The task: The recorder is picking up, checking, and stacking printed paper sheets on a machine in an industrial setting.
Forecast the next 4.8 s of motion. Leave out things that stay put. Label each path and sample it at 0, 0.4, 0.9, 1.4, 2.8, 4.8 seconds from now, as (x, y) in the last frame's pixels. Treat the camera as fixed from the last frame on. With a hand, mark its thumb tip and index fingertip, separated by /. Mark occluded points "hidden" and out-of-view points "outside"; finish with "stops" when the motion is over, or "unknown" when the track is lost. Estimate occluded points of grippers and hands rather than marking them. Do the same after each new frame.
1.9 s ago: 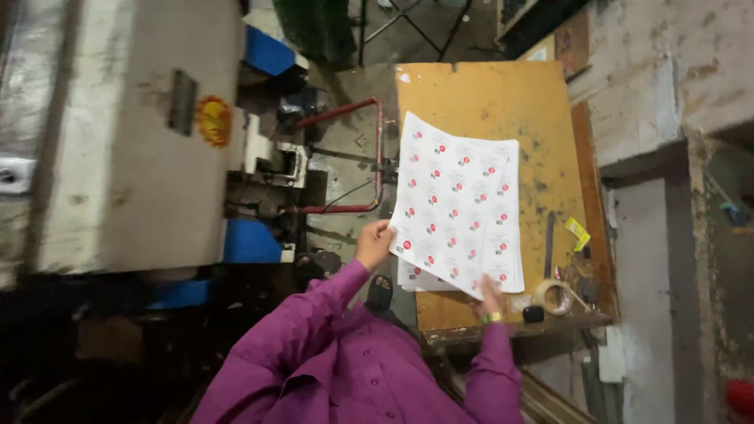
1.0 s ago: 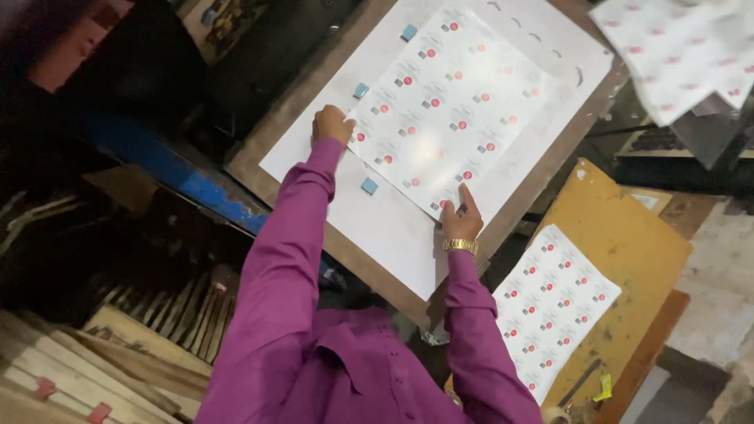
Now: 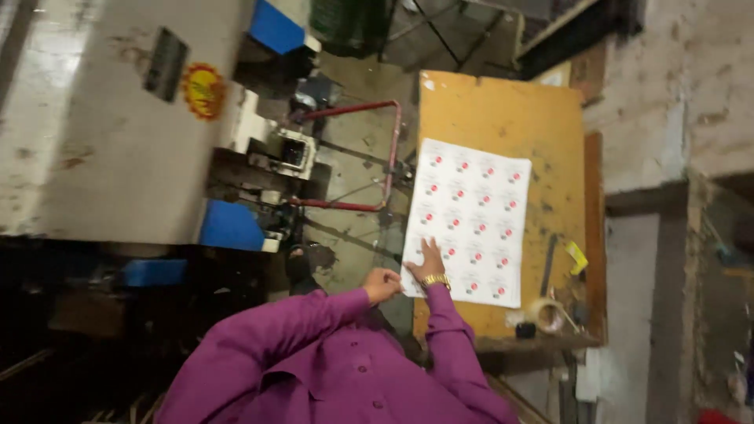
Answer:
printed label sheet: (468, 221) (474, 217) (390, 151) (245, 102) hidden hidden
printed label sheet: hidden hidden (489, 213) (489, 213) (461, 229) (484, 186)
left hand: (401, 285)/(399, 280) (435, 259)/(437, 259) (319, 209)/(324, 214) (170, 166)/(165, 170) (429, 276)/(430, 276) unknown
right hand: (406, 264)/(427, 237) (486, 275)/(504, 264) (429, 225)/(425, 211) (297, 171)/(303, 151) (467, 279)/(486, 265) (502, 256)/(516, 246)

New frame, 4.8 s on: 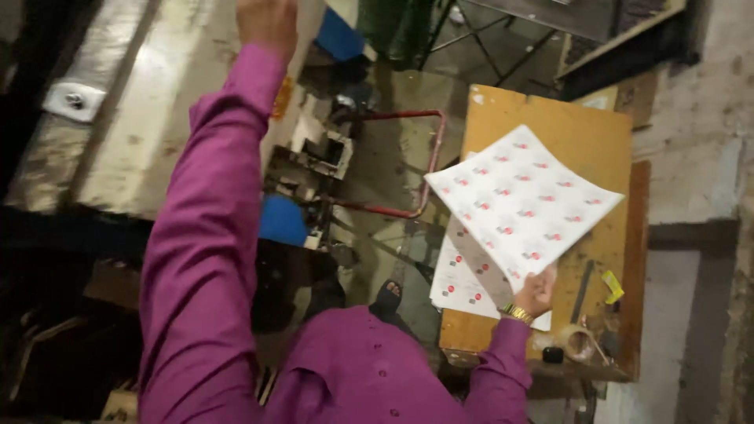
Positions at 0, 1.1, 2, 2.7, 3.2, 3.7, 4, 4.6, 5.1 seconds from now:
printed label sheet: (522, 203) (385, 134) (247, 86) (247, 86) (247, 86) (247, 86) (247, 86) hidden hidden
printed label sheet: (474, 273) (474, 273) (474, 273) (558, 240) (556, 231) (344, 119) (276, 95) (187, 72) (187, 72)
printed label sheet: hidden hidden hidden hidden hidden (490, 242) (490, 242) (490, 242) (509, 240)
right hand: (531, 275)/(548, 268) (439, 221)/(435, 205) (417, 214)/(422, 198) (472, 269)/(500, 260) (513, 299)/(540, 293) (433, 209)/(432, 189) (353, 165)/(362, 145) (421, 256)/(441, 233) (425, 279)/(458, 253)

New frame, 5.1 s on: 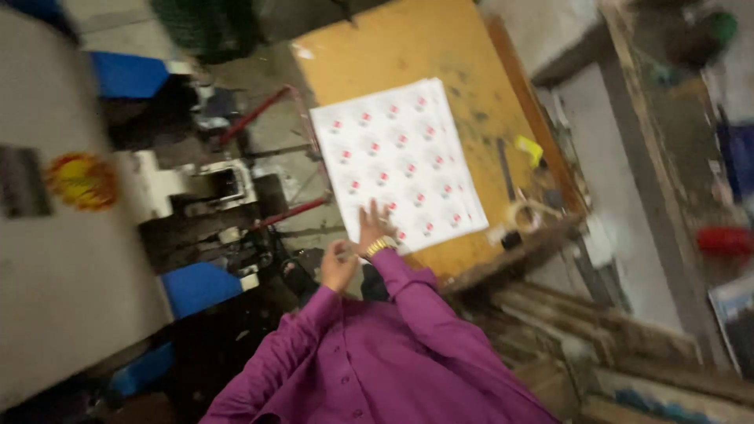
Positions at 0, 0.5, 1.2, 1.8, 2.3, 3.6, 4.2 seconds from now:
printed label sheet: (395, 167) (385, 156) (175, 133) (80, 195) (80, 195) (80, 195) hidden
printed label sheet: hidden hidden (321, 201) (321, 201) (390, 174) (109, 167) (51, 200)
left hand: (356, 255)/(348, 242) (381, 218)/(384, 214) (117, 254)/(121, 258) (19, 308)/(16, 303) (332, 271)/(330, 262) (105, 271)/(112, 274) (23, 320)/(7, 329)
right hand: (349, 248)/(363, 206) (438, 213)/(453, 199) (240, 188)/(228, 175) (280, 214)/(272, 196) (349, 254)/(358, 219) (225, 202)/(215, 187) (143, 234)/(119, 218)

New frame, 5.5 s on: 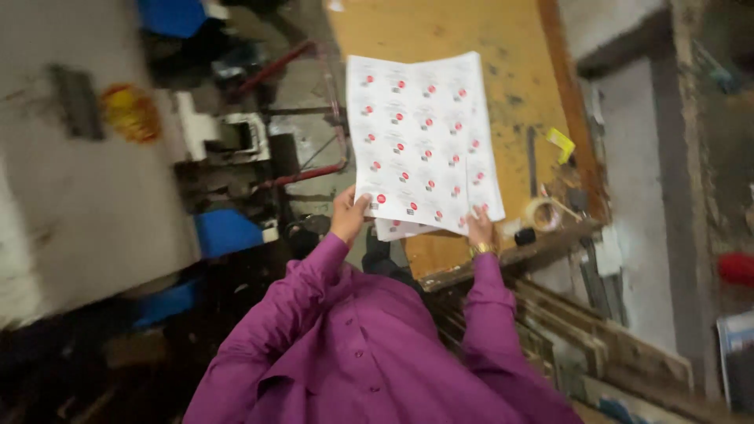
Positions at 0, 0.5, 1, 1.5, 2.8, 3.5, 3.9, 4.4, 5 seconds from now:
printed label sheet: (412, 144) (138, 123) (62, 146) hidden outside hidden hidden hidden hidden
printed label sheet: hidden (409, 164) (409, 164) (409, 164) (301, 130) (89, 129) hidden hidden hidden
printed label sheet: hidden hidden hidden hidden (430, 155) (430, 155) (430, 155) (425, 146) (405, 158)
left hand: (371, 198)/(375, 190) (164, 208)/(177, 211) (96, 221)/(91, 228) (163, 249)/(169, 243) (243, 209)/(252, 209) (62, 210)/(56, 212) (9, 293)/(30, 285) (365, 239)/(366, 233) (361, 205)/(367, 194)
right hand: (464, 215)/(472, 205) (309, 163)/(295, 145) (210, 183)/(202, 158) (359, 217)/(376, 188) (374, 186)/(368, 176) (179, 171)/(169, 147) (345, 200)/(349, 173) (376, 219)/(385, 187) (455, 228)/(456, 216)

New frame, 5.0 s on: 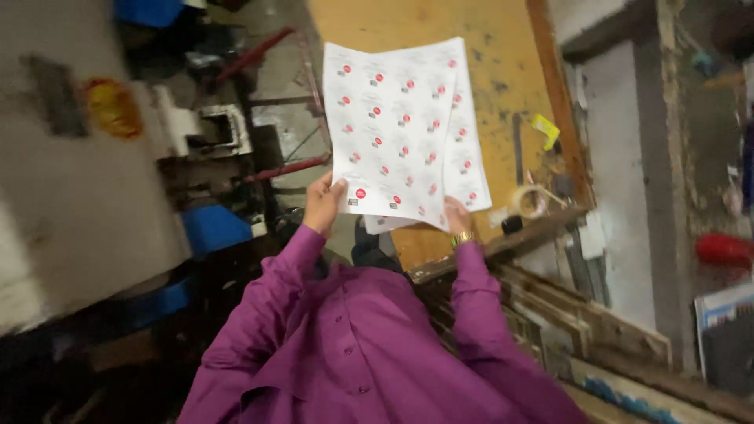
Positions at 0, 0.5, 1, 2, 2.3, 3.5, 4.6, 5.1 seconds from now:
printed label sheet: (389, 135) (178, 77) (101, 108) hidden hidden hidden hidden hidden
printed label sheet: hidden (382, 145) (382, 145) (401, 129) (386, 131) outside hidden outside
printed label sheet: hidden hidden hidden hidden hidden (284, 181) (394, 143) (312, 154)
left hand: (345, 183)/(350, 171) (109, 199)/(123, 206) (47, 213)/(34, 220) (367, 218)/(364, 212) (362, 195)/(368, 191) (48, 226)/(37, 233) (367, 223)/(368, 223) (299, 210)/(303, 201)
right hand: (443, 206)/(444, 194) (257, 141)/(246, 123) (136, 156)/(124, 128) (362, 202)/(369, 168) (440, 193)/(454, 177) (143, 168)/(128, 142) (365, 212)/(378, 184) (395, 212)/(391, 195)

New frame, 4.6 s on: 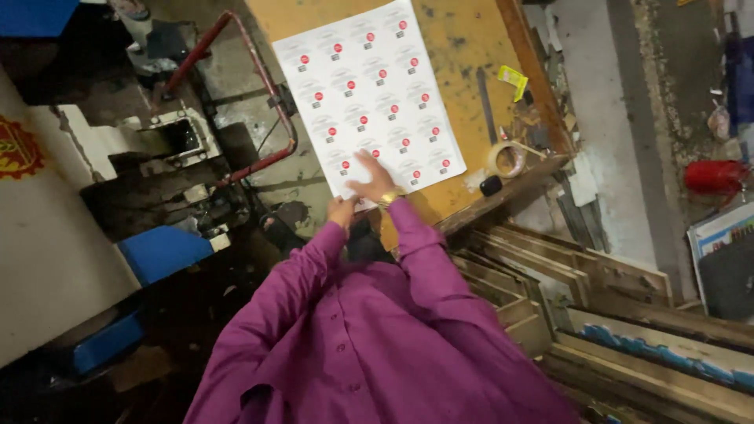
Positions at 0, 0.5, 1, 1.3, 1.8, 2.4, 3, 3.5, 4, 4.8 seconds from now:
printed label sheet: (368, 104) (280, 128) outside outside hidden hidden outside hidden hidden hidden
printed label sheet: hidden (411, 104) (411, 104) (411, 104) (411, 104) (391, 121) (297, 136) (72, 132) outside hidden
printed label sheet: hidden hidden hidden hidden hidden hidden (369, 134) (369, 134) (369, 134) (383, 117)
left hand: (358, 195)/(359, 196) (281, 190)/(284, 180) (56, 240)/(60, 245) (41, 262)/(34, 269) (87, 337)/(92, 322) (375, 199)/(372, 201) (253, 210)/(257, 200) (66, 235)/(63, 240) outside (367, 213)/(362, 209)
right hand: (354, 184)/(362, 153) (383, 178)/(377, 162) (171, 161)/(157, 136) (125, 196)/(103, 171) (332, 196)/(338, 159) (368, 191)/(376, 158) (369, 174)/(360, 158) (175, 173)/(159, 151) (194, 196)/(170, 180) (357, 198)/(361, 165)

